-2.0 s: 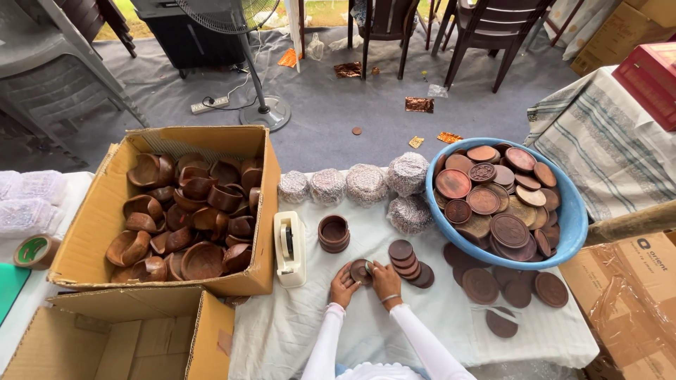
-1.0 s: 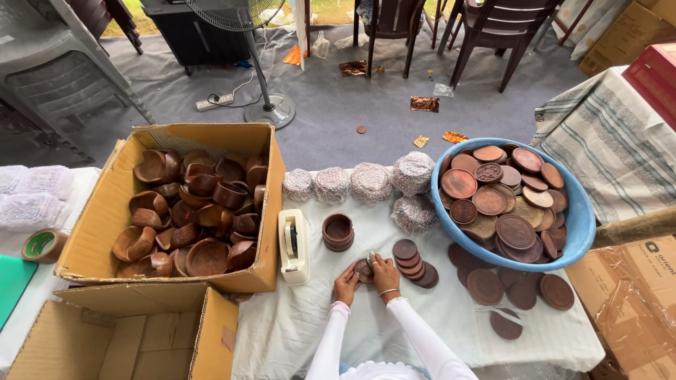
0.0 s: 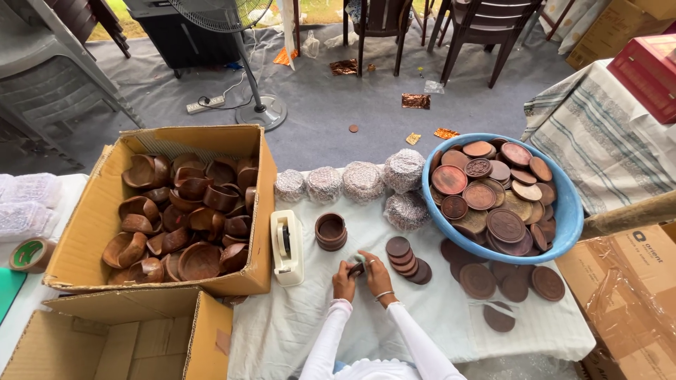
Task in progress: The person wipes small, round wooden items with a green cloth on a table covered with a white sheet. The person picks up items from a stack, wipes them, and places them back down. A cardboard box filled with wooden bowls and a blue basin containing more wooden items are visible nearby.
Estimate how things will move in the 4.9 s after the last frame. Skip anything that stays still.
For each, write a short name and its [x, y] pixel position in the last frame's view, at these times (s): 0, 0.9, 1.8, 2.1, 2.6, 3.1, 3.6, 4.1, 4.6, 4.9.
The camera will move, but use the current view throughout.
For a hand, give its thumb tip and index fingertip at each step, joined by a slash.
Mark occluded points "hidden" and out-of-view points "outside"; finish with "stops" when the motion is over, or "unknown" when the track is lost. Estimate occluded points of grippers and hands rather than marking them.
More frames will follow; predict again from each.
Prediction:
green cloth: [358, 260] [353, 259] [349, 259] [355, 266] [353, 266] [363, 280] [348, 265] [354, 263] [364, 277] [348, 270]
right hand: [365, 264]/[359, 251] [359, 263]/[356, 252] [364, 271]/[353, 250] [367, 270]/[359, 258] [362, 275]/[346, 261] [368, 266]/[362, 256] [359, 277]/[344, 257] [366, 276]/[355, 255] [371, 272]/[363, 257] [364, 282]/[347, 265]

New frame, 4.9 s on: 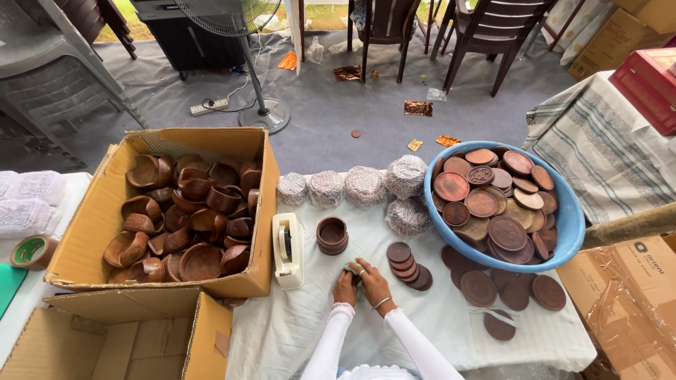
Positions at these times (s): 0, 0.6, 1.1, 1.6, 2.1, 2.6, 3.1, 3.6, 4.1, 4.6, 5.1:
green cloth: [350, 269] [352, 269] [358, 280] [355, 275] [368, 286] [365, 288] [359, 277] [358, 270] [360, 279] [359, 274] [354, 283]
left hand: [353, 281]/[352, 270] [344, 261]/[352, 252] [335, 268]/[362, 265] [343, 266]/[366, 264] [342, 263]/[366, 262] [342, 261]/[365, 260] [332, 264]/[363, 258] [332, 263]/[361, 258] [331, 264]/[360, 259] [331, 265]/[359, 257] [331, 264]/[353, 257]
right hand: [365, 281]/[348, 264] [357, 289]/[352, 271] [360, 286]/[353, 278] [357, 287]/[353, 278] [361, 288]/[356, 277] [359, 287]/[354, 277] [358, 284]/[350, 271] [353, 286]/[346, 267] [361, 282]/[350, 266] [368, 278]/[357, 257] [360, 279]/[349, 260]

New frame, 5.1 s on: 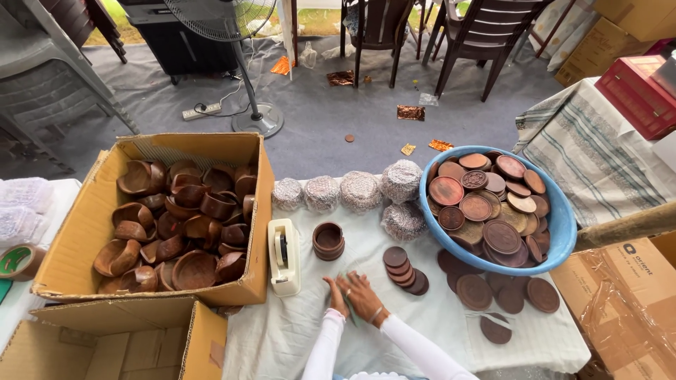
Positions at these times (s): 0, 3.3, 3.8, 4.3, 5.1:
green cloth: [346, 296] hidden hidden hidden [328, 248]
brown wooden coaster: [344, 289] hidden hidden hidden [328, 252]

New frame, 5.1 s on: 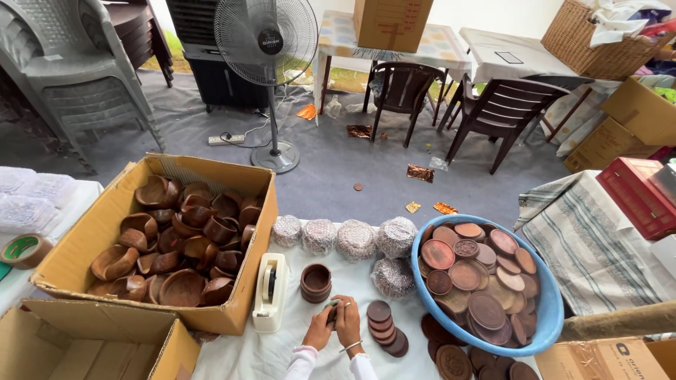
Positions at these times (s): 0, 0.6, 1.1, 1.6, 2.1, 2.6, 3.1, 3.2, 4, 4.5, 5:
green cloth: [333, 309] [341, 308] [342, 309] [342, 320] [344, 315] [336, 316] [339, 314] [331, 317] [346, 330] [324, 323] [335, 353]
brown wooden coaster: [332, 313] [339, 305] [336, 298] [342, 334] [343, 312] [335, 303] [337, 308] [331, 301] [338, 318] [320, 302] [312, 278]
left hand: [334, 317]/[336, 305] [337, 303]/[340, 300] [330, 297]/[332, 292] [344, 325]/[347, 320] [338, 307]/[343, 307] [335, 302]/[338, 300] [337, 314]/[340, 310] [332, 304]/[333, 301] [341, 311]/[339, 321] [319, 298]/[312, 300] [312, 286]/[315, 278]
right hand: [339, 299]/[332, 297] [350, 302]/[356, 286] [340, 309]/[352, 291] [353, 302]/[347, 307] [355, 304]/[356, 296] [346, 305]/[347, 299] [345, 303]/[342, 299] [340, 307]/[342, 297] [352, 312]/[350, 306] [331, 316]/[336, 311] [341, 341]/[346, 338]

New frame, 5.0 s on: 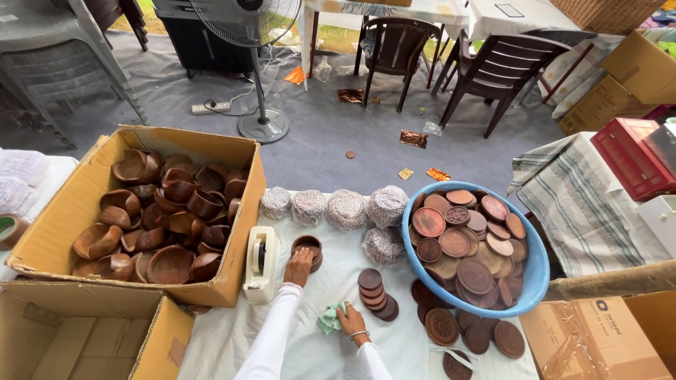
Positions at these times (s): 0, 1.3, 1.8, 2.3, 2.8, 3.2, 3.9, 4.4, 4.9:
green cloth: [331, 319] [396, 289] [390, 297] [379, 287] [364, 318] [355, 331] [358, 333] [355, 328] [375, 311]
dark wooden coaster: [370, 279] [381, 279] [386, 291] [352, 303] [348, 309] [344, 315] [351, 312] [364, 299] [364, 299]
reddish wooden coaster: hidden hidden hidden [376, 292] [375, 294] [366, 308] [371, 302] [337, 298] [354, 311]
left hand: [307, 257]/[310, 248] [382, 296]/[381, 268] [377, 299]/[376, 288] [346, 300]/[347, 297] [341, 309]/[343, 303] [340, 312]/[333, 307] [352, 302]/[346, 288] [340, 296]/[337, 294] [351, 307]/[354, 304]
right hand: [337, 308]/[341, 305] [402, 293]/[401, 282] [398, 295]/[398, 284] [384, 287]/[386, 275] [365, 313]/[382, 288] [365, 311]/[375, 316] [374, 316]/[374, 312] [351, 329]/[362, 304] [376, 313]/[380, 301]

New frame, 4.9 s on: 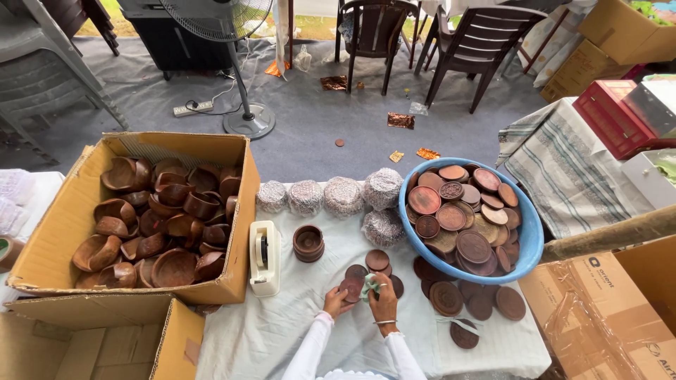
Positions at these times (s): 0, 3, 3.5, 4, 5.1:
green cloth: [370, 286] [333, 288] [332, 290] [327, 291] [320, 294]
reddish wooden coaster: [351, 290] [337, 286] [333, 286] [328, 282] [326, 286]
right hand: [370, 288]/[374, 276] [334, 292]/[331, 282] [331, 298]/[325, 285] [332, 304]/[321, 294] [320, 301]/[314, 292]

